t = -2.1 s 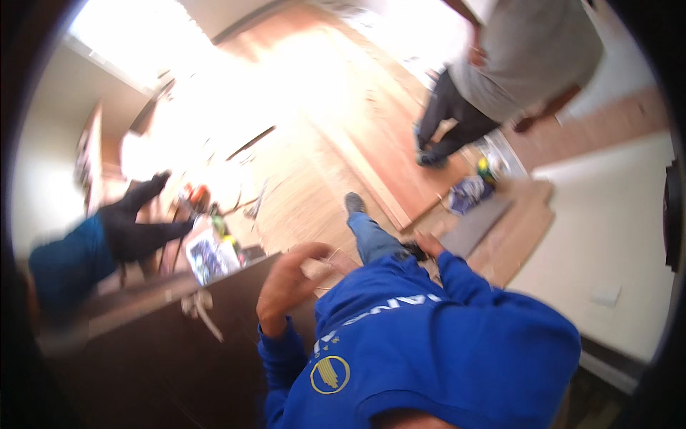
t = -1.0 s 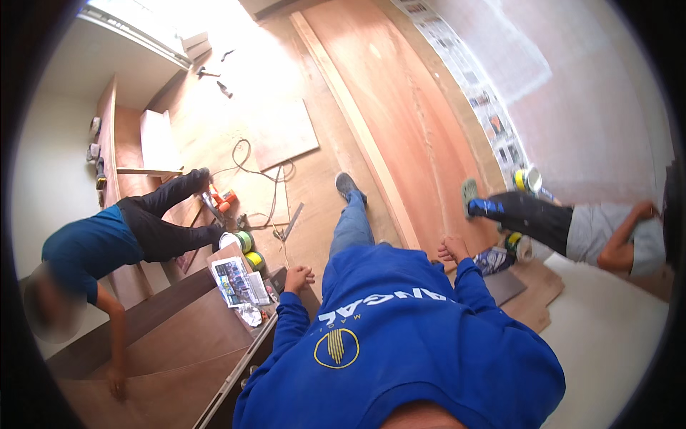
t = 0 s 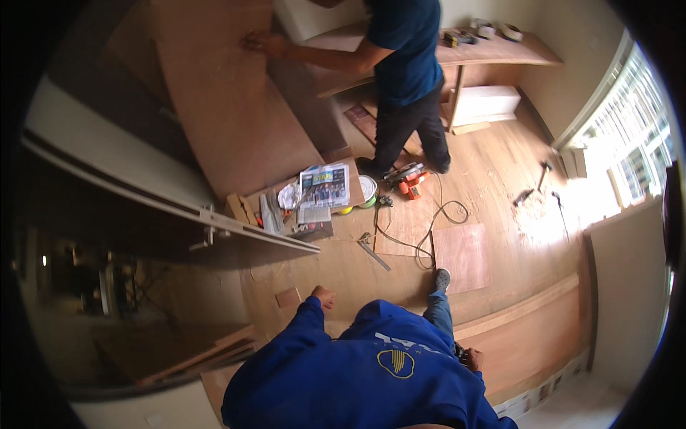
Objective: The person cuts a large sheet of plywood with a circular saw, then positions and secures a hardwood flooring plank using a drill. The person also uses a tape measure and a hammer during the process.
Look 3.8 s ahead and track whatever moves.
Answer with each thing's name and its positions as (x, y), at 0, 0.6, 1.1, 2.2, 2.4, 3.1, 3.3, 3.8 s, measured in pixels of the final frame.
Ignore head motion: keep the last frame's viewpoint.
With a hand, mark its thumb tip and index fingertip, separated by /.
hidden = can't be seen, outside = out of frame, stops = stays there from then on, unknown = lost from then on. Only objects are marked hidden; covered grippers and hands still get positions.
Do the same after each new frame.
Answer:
left hand: (336, 294)/(334, 297) (383, 295)/(384, 298) (360, 335)/(362, 340) (358, 300)/(356, 290) (364, 300)/(361, 294) (441, 286)/(438, 282) (459, 271)/(454, 267) (526, 249)/(520, 247)
right hand: (469, 348)/(463, 351) (511, 245)/(509, 252) (488, 274)/(485, 286) (472, 343)/(464, 350) (479, 344)/(471, 351) (495, 378)/(486, 379) (473, 381)/(465, 382) (545, 352)/(539, 354)

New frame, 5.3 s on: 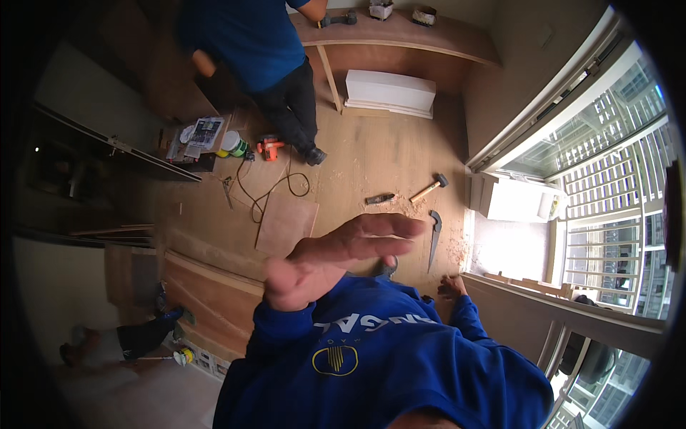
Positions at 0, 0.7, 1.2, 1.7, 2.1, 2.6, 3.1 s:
left hand: (260, 276)/(394, 255) (214, 321)/(288, 302) (302, 311)/(306, 313) (278, 314)/(284, 312) (277, 313)/(284, 313) (253, 295)/(260, 299) (257, 284)/(261, 288)
right hand: (442, 275)/(440, 283) (432, 290)/(431, 297) (410, 280)/(411, 280) (382, 263)/(386, 268) (361, 233)/(368, 248) (332, 196)/(339, 203) (348, 210)/(353, 213)

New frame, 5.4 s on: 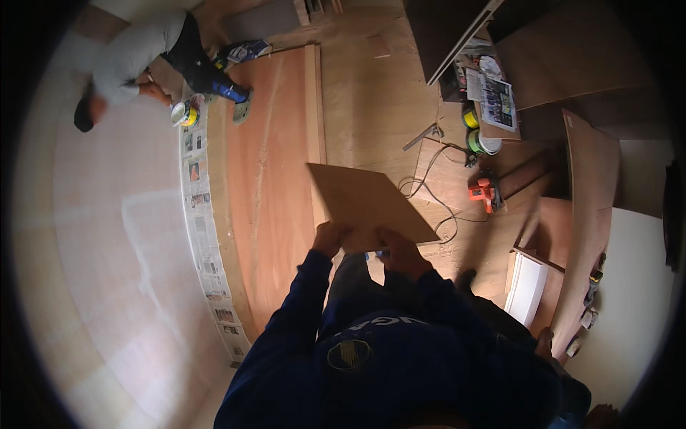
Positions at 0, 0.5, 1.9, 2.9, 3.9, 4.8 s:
small square plywood panel: (367, 204) (335, 188) (353, 149) (410, 89) (409, 117) (362, 229)
left hand: (351, 228)/(352, 222) (304, 261)/(301, 239) (284, 158)/(291, 162) (385, 65)/(386, 83) (413, 79)/(412, 79) (423, 204)/(416, 207)
right hand: (384, 248)/(382, 232) (431, 179)/(417, 197) (414, 150)/(420, 166) (398, 82)/(396, 84) (367, 197)/(361, 195) (298, 235)/(300, 236)

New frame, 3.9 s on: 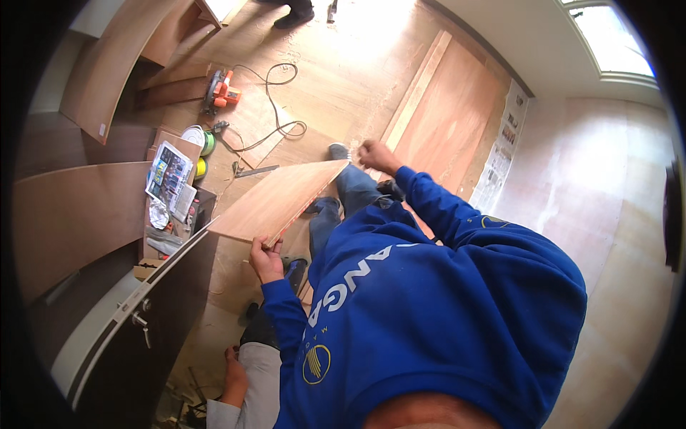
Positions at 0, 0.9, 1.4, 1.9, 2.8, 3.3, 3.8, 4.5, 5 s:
small square plywood panel: (277, 199) (379, 119) (413, 169) (437, 191) (427, 172) (384, 83) (354, 71) (351, 67) (359, 75)
large plywood sheet: (450, 134) (450, 134) (450, 134) (450, 134) (450, 134) (450, 134) (425, 137) (420, 128) (409, 107)
long narrow wooden plank: (405, 113) (405, 113) (405, 113) (405, 113) (405, 113) (405, 113) (402, 115) (392, 115) (361, 95)
left hand: (262, 236)/(263, 237) (323, 118)/(327, 118) (340, 117)/(337, 122) (310, 106)/(308, 110) (314, 102)/(312, 107) (365, 86)/(359, 87) (334, 70)/(324, 69) (331, 57)/(324, 59) (338, 72)/(330, 71)
right hand: (358, 150)/(360, 154) (425, 155)/(423, 153) (442, 205)/(435, 213) (452, 214)/(445, 225) (444, 193)/(437, 206) (395, 115)/(380, 119) (379, 147)/(393, 155) (370, 147)/(385, 153) (351, 132)/(358, 139)

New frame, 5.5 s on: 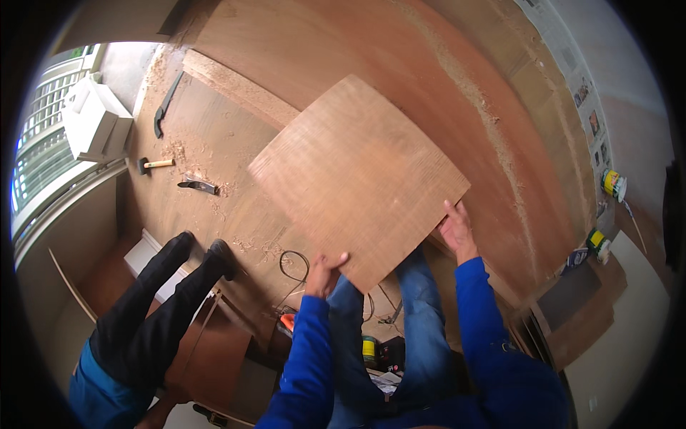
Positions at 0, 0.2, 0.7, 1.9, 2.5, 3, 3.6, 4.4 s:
small square plywood panel: (359, 180) (358, 150) (355, 139) (356, 134) (357, 134) (351, 140) (344, 150) (340, 149)
left hand: (345, 255)/(339, 239) (343, 210)/(342, 198) (341, 215)/(338, 213) (354, 192)/(348, 196) (343, 184)/(341, 190) (333, 185)/(331, 194) (327, 195)/(321, 199) (326, 223)/(322, 222)
right hand: (448, 198)/(446, 188) (435, 168)/(435, 157) (432, 167)/(434, 163) (412, 171)/(422, 169) (408, 170)/(417, 169) (401, 180)/(411, 177) (415, 155)/(430, 145) (419, 175)/(432, 164)

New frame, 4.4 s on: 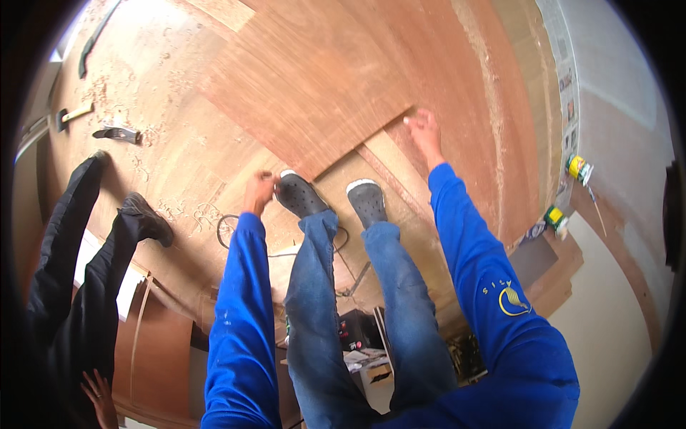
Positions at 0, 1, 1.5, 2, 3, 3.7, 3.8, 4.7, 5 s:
small square plywood panel: (307, 79) (307, 79) (307, 79) (314, 72) (315, 97) stops
left hand: (277, 176)/(270, 176) (311, 262)/(311, 257) (283, 152)/(265, 156) (311, 122)/(291, 124) (227, 314)/(215, 310) (390, 249)/(389, 246) (392, 249)/(396, 247) (377, 277)/(384, 270) (411, 329)/(414, 323)
right hand: (402, 121)/(417, 112) (429, 193)/(431, 189) (399, 83)/(413, 75) (407, 62)/(418, 54) (327, 96)/(319, 89) (297, 71)/(291, 71) (290, 76)/(285, 72) (319, 114)/(319, 115) (379, 153)/(382, 148)

